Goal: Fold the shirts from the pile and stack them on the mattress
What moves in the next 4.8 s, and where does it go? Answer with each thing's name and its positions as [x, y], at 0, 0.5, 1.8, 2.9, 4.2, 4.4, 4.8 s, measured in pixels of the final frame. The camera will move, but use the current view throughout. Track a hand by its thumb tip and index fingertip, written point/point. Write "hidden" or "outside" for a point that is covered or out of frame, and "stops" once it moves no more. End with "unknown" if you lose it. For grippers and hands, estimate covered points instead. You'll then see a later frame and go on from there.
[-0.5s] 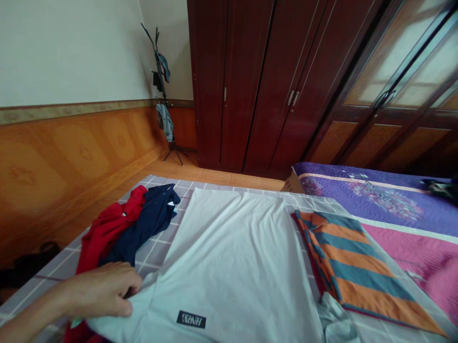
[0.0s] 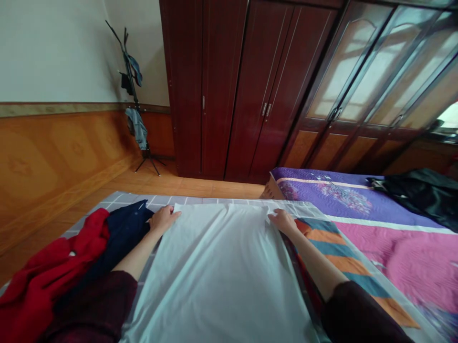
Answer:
light gray T-shirt with black logo: [223, 281] [220, 270] [221, 261] [224, 270] [219, 304] [218, 304] [218, 309]
left hand: [178, 212]/[173, 214] [173, 201]/[173, 202] [199, 204]/[200, 196] [206, 217]/[205, 205] [152, 303]/[157, 272] outside/[130, 303] outside/[101, 342]

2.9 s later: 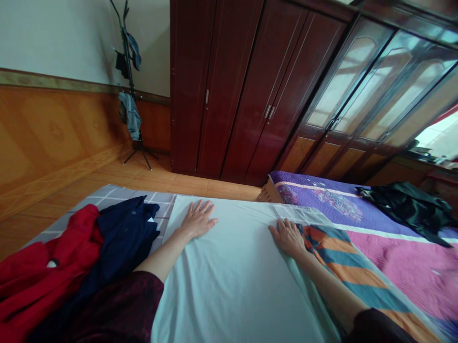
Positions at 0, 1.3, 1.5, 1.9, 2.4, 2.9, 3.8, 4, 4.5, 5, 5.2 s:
light gray T-shirt with black logo: [236, 281] [237, 324] [236, 324] [238, 331] [230, 321] [223, 311] [240, 325] [240, 325] outside outside [258, 335]
left hand: [216, 220]/[213, 206] [164, 332]/[165, 288] outside/[133, 334] outside [176, 247]/[170, 242] [178, 211]/[172, 207] [237, 300]/[233, 264] [221, 313]/[218, 273] outside outside outside
right hand: [267, 229]/[271, 219] [254, 245]/[257, 229] [254, 245]/[257, 229] [254, 245]/[257, 229] [254, 245]/[257, 230] [255, 244]/[257, 229] [262, 244]/[266, 228] [268, 240]/[273, 226] [259, 258]/[258, 239] outside outside

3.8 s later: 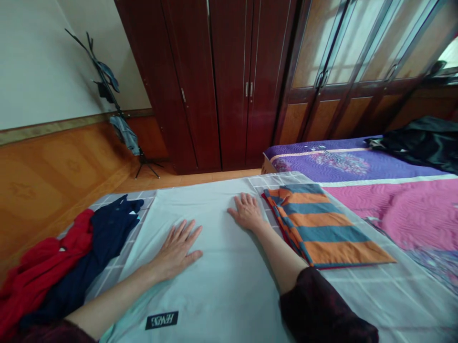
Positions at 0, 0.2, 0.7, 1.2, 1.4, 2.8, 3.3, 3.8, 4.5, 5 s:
light gray T-shirt with black logo: [208, 272] [208, 272] [202, 282] [199, 285] [198, 269] [194, 307] [196, 299] [195, 301] [193, 277] [197, 280]
left hand: [200, 254]/[201, 231] [185, 265]/[186, 239] outside outside outside/[97, 330] outside outside unknown
right hand: [228, 211]/[235, 198] [235, 207]/[243, 195] [222, 222]/[224, 208] outside [161, 318]/[166, 336] outside outside outside [377, 309]/[372, 315] [329, 263]/[337, 279]

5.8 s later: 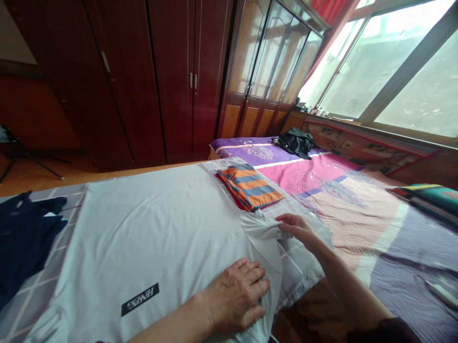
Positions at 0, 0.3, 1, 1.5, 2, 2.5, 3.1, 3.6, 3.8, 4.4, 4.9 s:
light gray T-shirt with black logo: [165, 255] [165, 254] [142, 270] [153, 262] [157, 258] [157, 258] [163, 252] [165, 250] [165, 251] [163, 252] [158, 249]
left hand: [267, 317]/[271, 288] [266, 317]/[271, 287] [263, 321]/[265, 304] [213, 230]/[210, 221] [215, 224]/[219, 221] [221, 229]/[221, 215] [211, 253]/[216, 258] [219, 269]/[216, 268] [226, 257]/[220, 261] [237, 273]/[233, 274] [236, 275]/[232, 271]
right hand: [280, 222]/[277, 220] [276, 220]/[279, 223] [224, 220]/[223, 217] [265, 285]/[256, 275] [267, 250]/[259, 252] [241, 207]/[237, 206] [250, 226]/[245, 222] [273, 282]/[266, 282] [268, 272]/[266, 277] [222, 225]/[216, 215] [211, 227]/[205, 208]

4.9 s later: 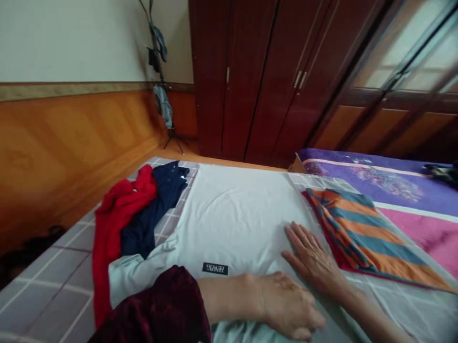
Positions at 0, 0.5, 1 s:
light gray T-shirt with black logo: [240, 248] [240, 248] [260, 245]
left hand: [315, 342]/[308, 330] [144, 246]/[149, 238] [98, 267]/[94, 276]
right hand: [286, 253]/[285, 228] [258, 297]/[249, 262] [231, 279]/[223, 253]

